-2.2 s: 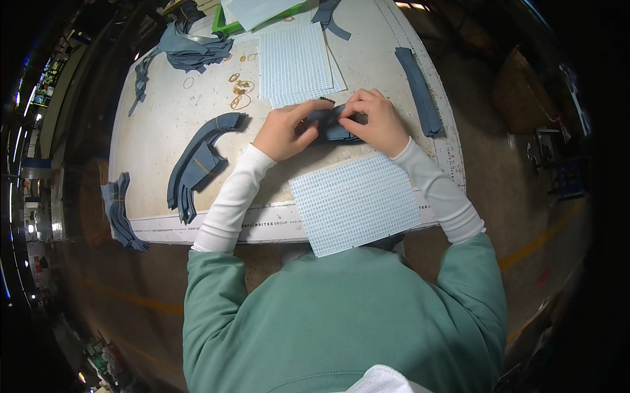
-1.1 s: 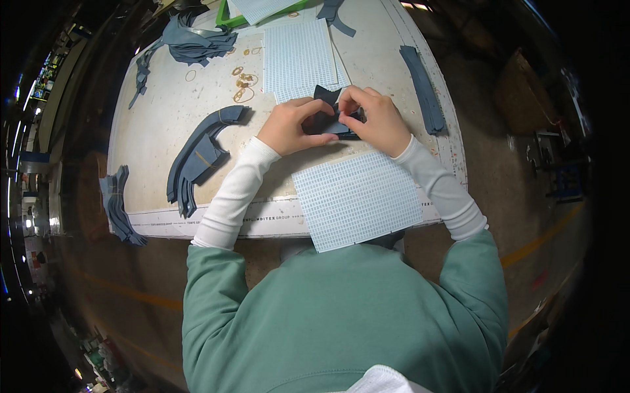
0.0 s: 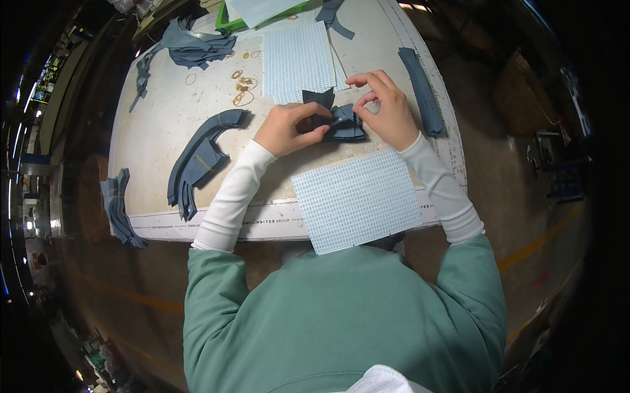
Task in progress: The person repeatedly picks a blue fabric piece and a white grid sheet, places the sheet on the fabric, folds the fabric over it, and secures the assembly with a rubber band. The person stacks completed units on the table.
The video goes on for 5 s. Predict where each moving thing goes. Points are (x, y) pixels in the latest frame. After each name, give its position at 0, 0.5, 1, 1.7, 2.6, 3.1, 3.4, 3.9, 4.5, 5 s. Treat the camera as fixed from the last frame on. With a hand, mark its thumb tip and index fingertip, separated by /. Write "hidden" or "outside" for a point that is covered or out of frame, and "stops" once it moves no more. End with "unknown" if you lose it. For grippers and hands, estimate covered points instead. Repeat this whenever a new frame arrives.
stack of flared blue fabric pieces: (333, 123) (335, 121) (333, 122) (332, 122) (335, 122) (337, 125) (320, 139) stops
white grid sticker sheet: (356, 200) (356, 200) (356, 200) (356, 200) (356, 200) (356, 200) (356, 200) (360, 203) (350, 208) (349, 214)
left hand: (325, 132)/(325, 114) (328, 137)/(327, 118) (332, 141)/(328, 119) (326, 132)/(331, 118) (330, 139)/(331, 119) (329, 136)/(323, 76) (301, 127)/(300, 125) (311, 188)/(307, 174) (315, 181)/(317, 179) (315, 179)/(317, 177)
right hand: (359, 105)/(350, 84) (357, 108)/(345, 85) (352, 116)/(341, 95) (355, 116)/(325, 76) (354, 108)/(335, 68) (344, 107)/(344, 79) (360, 91)/(366, 53) (377, 112)/(383, 112) (344, 172)/(341, 164) (342, 176)/(341, 169)

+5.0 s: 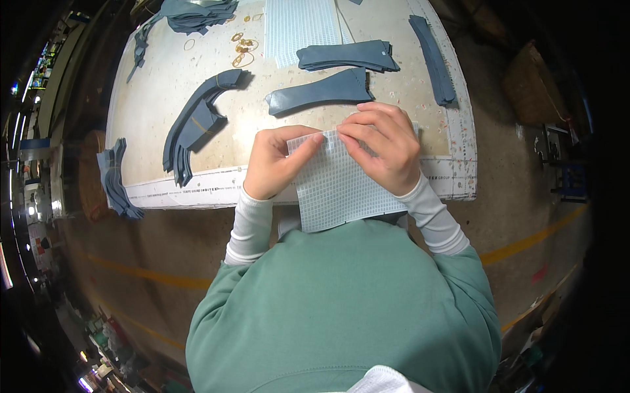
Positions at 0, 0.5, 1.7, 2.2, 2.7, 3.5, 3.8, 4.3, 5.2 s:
stack of flared blue fabric pieces: (320, 92) (320, 92) (320, 92) (320, 92) (320, 92) (345, 81) (345, 82) (345, 79) (338, 82)
white grid sticker sheet: (352, 179) (355, 176) (363, 173) (357, 176) (364, 169) stops
left hand: (317, 140)/(319, 139) (318, 141)/(323, 139) (313, 142)/(326, 135) (317, 145)/(328, 135) (294, 113)/(297, 103) (333, 90)/(338, 76) (339, 100)/(341, 84) (334, 97)/(335, 86) (343, 105)/(340, 83)
right hand: (346, 137)/(346, 129) (343, 138)/(336, 124) (327, 144)/(297, 134) (329, 138)/(309, 98) (379, 86)/(379, 84) (369, 75)/(370, 70) (361, 86)/(361, 82) (373, 84)/(376, 75) (363, 82)/(349, 58)

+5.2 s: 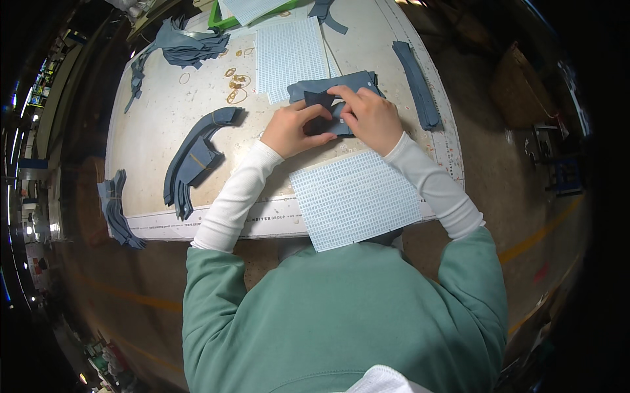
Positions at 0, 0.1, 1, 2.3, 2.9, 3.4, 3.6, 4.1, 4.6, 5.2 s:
stack of flared blue fabric pieces: (327, 120) (328, 119) (330, 120) (330, 120) (329, 119) (331, 118) (328, 119) (311, 128) stops
left hand: (333, 137)/(329, 117) (328, 133)/(328, 115) (324, 124)/(329, 109) (331, 132)/(331, 111) (326, 126)/(331, 110) (325, 130)/(328, 111) (325, 125)/(325, 87) (267, 94)/(269, 91) (305, 179)/(297, 174) (306, 157)/(312, 159)
right hand: (351, 113)/(337, 90) (352, 108)/(342, 85) (349, 115)/(338, 90) (352, 114)/(334, 66) (355, 113)/(336, 62) (351, 98)/(348, 67) (345, 95)/(343, 75) (361, 77)/(365, 46) (344, 133)/(340, 123) (324, 160)/(321, 148)

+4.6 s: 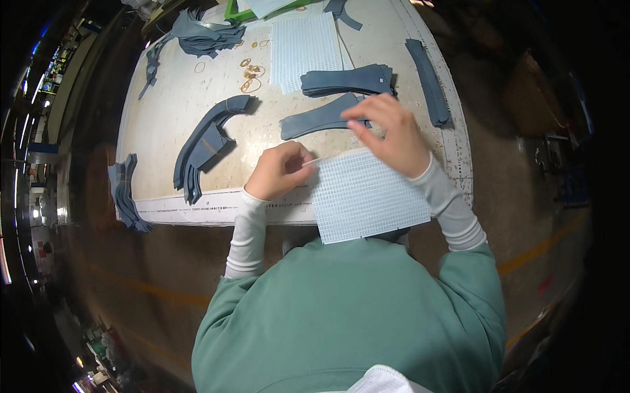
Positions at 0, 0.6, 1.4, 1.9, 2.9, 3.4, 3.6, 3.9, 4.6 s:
stack of flared blue fabric pieces: (320, 118) (320, 118) (340, 113) (349, 112) (344, 114) (347, 114) (346, 112) (345, 112) (343, 100)
left hand: (314, 169)/(307, 163) (317, 146)/(322, 149) (325, 120)/(322, 112) (345, 124)/(344, 108) (348, 129)/(345, 111) (347, 130)/(345, 113) (347, 129)/(344, 113) (343, 122)/(348, 98) (332, 112)/(333, 94)
right hand: (355, 124)/(351, 114) (334, 149)/(332, 137) (367, 106)/(370, 102) (360, 107)/(362, 104) (362, 116)/(360, 112) (363, 114)/(361, 104) (367, 104)/(366, 95) (365, 112)/(363, 99) (365, 99)/(368, 90)

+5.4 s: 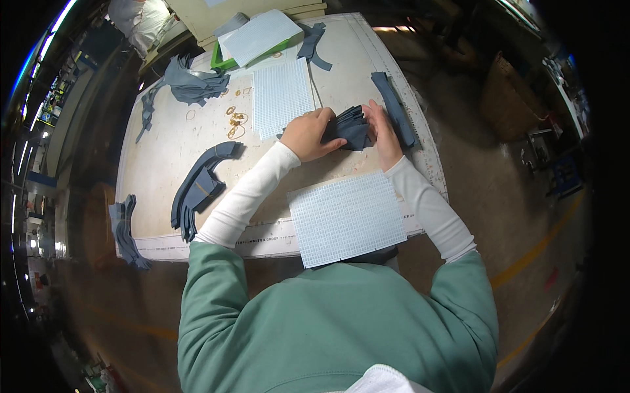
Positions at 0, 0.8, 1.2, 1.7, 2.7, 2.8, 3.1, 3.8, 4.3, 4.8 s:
stack of flared blue fabric pieces: (343, 131) (324, 135) (195, 131) (220, 121) (291, 138) (296, 141) (285, 139) (260, 131) (300, 150) (292, 149)
tan rubber band: hidden hidden hidden (241, 100) (291, 110) (299, 112) (319, 117) (293, 111) (296, 150) (303, 142)
left hand: (341, 144)/(329, 121) (325, 148)/(315, 128) (175, 126)/(194, 107) (197, 118)/(226, 105) (298, 153)/(281, 135) (297, 157)/(282, 136) (281, 131)/(294, 128) (243, 119)/(272, 118) (306, 159)/(301, 146) (262, 160)/(268, 157)
right hand: (379, 105)/(367, 100) (352, 82)/(329, 90) (254, 116)/(255, 113) (243, 99)/(245, 99) (318, 110)/(308, 101) (320, 110)/(309, 102) (321, 114)/(310, 110) (335, 92)/(303, 90) (300, 144)/(300, 124) (326, 120)/(322, 104)

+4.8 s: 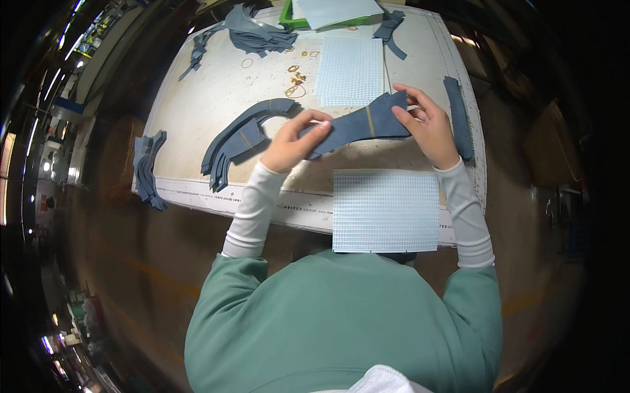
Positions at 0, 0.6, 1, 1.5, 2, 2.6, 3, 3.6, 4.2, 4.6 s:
stack of flared blue fabric pieces: (356, 125) (225, 139) (230, 131) stops
stack of narrow blue fabric strips: (460, 117) (460, 117) (460, 117) (451, 124) (431, 94) (376, 122) (360, 125) (368, 120) stops
tan rubber band: (370, 122) (231, 127) stops
left hand: (323, 127)/(327, 126) (207, 136)/(211, 136) (354, 88)/(361, 79) (431, 75)/(440, 91) (422, 87)/(428, 88) (386, 138)/(383, 115) (387, 139)/(384, 117) (346, 132)/(341, 113) (337, 127)/(337, 109) (334, 100)/(330, 86)
right hand: (398, 107)/(397, 90) (454, 113)/(447, 104) (457, 89)/(460, 92) (435, 91)/(447, 91) (423, 69)/(426, 63) (407, 124)/(414, 100) (395, 127)/(405, 96) (395, 118)/(396, 116) (401, 132)/(403, 117) (407, 166)/(409, 146)

